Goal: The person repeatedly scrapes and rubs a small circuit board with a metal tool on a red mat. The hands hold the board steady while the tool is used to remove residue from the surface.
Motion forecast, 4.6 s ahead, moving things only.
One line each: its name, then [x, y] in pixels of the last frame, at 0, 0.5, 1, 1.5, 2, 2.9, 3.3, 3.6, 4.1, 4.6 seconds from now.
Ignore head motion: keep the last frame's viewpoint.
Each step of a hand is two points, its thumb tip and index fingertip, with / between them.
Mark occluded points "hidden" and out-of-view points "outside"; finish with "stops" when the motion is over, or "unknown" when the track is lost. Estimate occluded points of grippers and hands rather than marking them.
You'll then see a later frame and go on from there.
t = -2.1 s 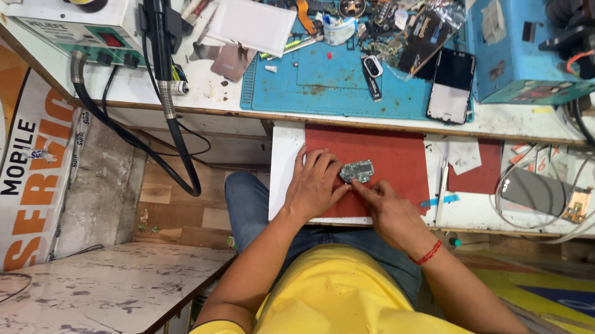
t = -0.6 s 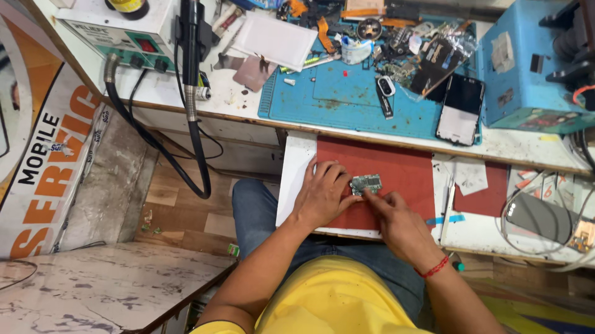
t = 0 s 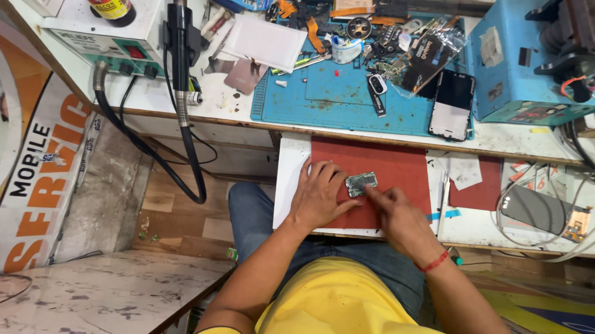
right hand: [384, 207]/[368, 184] [384, 206]/[369, 183] [384, 208]/[368, 183] [384, 207]/[369, 182] [387, 204]/[373, 177] [390, 220]/[374, 192] [383, 209]/[367, 184] [383, 212]/[364, 185] [387, 222]/[373, 188] [384, 211]/[375, 179]

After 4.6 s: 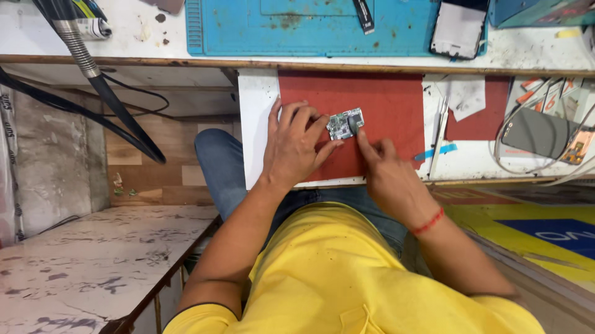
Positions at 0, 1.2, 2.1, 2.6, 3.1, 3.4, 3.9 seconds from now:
small dark scrubbing tool: [353, 125] [344, 116] [352, 113] [354, 109] [354, 111] [352, 113] [351, 121]
right hand: [373, 158]/[360, 122] [373, 153]/[350, 127] [372, 145]/[357, 119] [376, 148]/[358, 119] [375, 148]/[357, 122] [376, 153]/[356, 123] [377, 160]/[356, 129]

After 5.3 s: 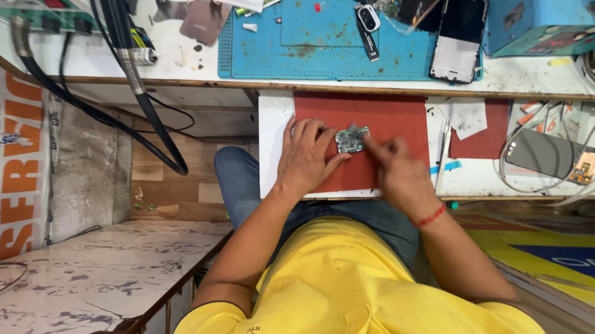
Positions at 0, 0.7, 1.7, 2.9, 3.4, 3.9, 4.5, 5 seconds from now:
small dark scrubbing tool: [357, 131] [350, 148] [347, 145] [344, 146] [344, 148] [347, 147] [359, 135] [357, 139]
right hand: [382, 164]/[365, 138] [381, 175]/[362, 147] [379, 173]/[359, 146] [373, 173]/[356, 145] [375, 173]/[356, 146] [379, 173]/[359, 146] [381, 171]/[363, 145] [380, 177]/[362, 147]

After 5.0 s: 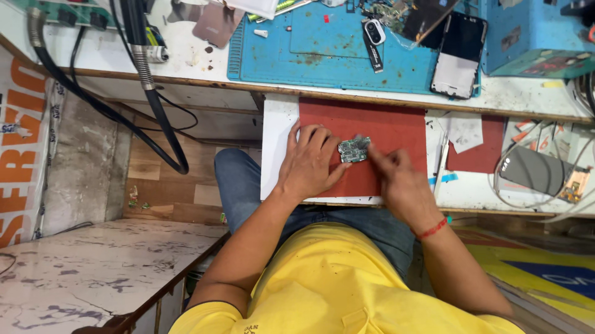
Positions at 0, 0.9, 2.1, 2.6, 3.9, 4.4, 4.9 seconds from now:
small dark scrubbing tool: [362, 142] [360, 142] [347, 150] [349, 148] [360, 135] stops
right hand: [384, 180]/[367, 151] [383, 170]/[367, 145] [377, 173]/[359, 148] [381, 174]/[362, 148] [380, 166]/[366, 142] stops

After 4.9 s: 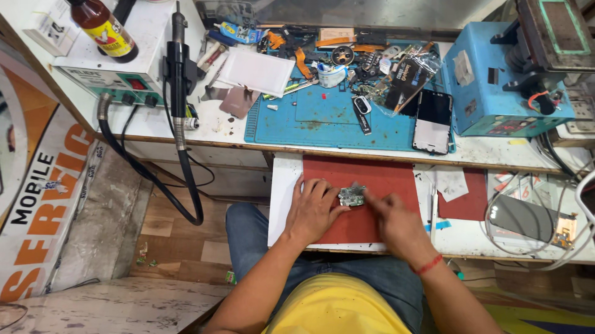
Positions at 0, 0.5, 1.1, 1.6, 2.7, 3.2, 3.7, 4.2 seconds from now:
small dark scrubbing tool: [359, 189] [364, 192] [351, 204] [351, 206] [362, 198] [361, 201] [360, 199] [355, 197]
small green circuit board: [352, 196] [354, 200] [358, 200] [358, 201] [357, 208] [359, 202] [360, 193] [359, 193]
right hand: [379, 216]/[364, 193] [382, 220]/[368, 195] [382, 226]/[362, 199] [379, 227]/[360, 203] [387, 232]/[364, 206] [382, 229]/[363, 203] [384, 224]/[368, 200] [375, 223]/[365, 197]

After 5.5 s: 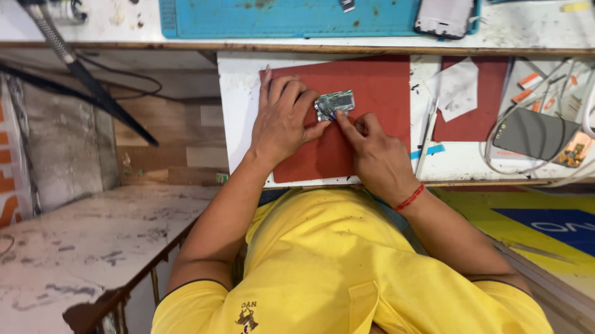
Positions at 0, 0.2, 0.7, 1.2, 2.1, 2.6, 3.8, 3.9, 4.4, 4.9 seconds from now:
small dark scrubbing tool: [330, 111] [323, 120] [322, 109] [330, 109] [325, 112] [340, 116] [343, 88] [318, 116] stops
right hand: [370, 142]/[346, 110] [366, 144]/[336, 114] [354, 143]/[332, 111] [351, 143]/[338, 112] [359, 144]/[339, 113] [361, 143]/[343, 108] [360, 136]/[342, 106] [357, 143]/[333, 112] [355, 140]/[332, 111] [358, 143]/[332, 116]

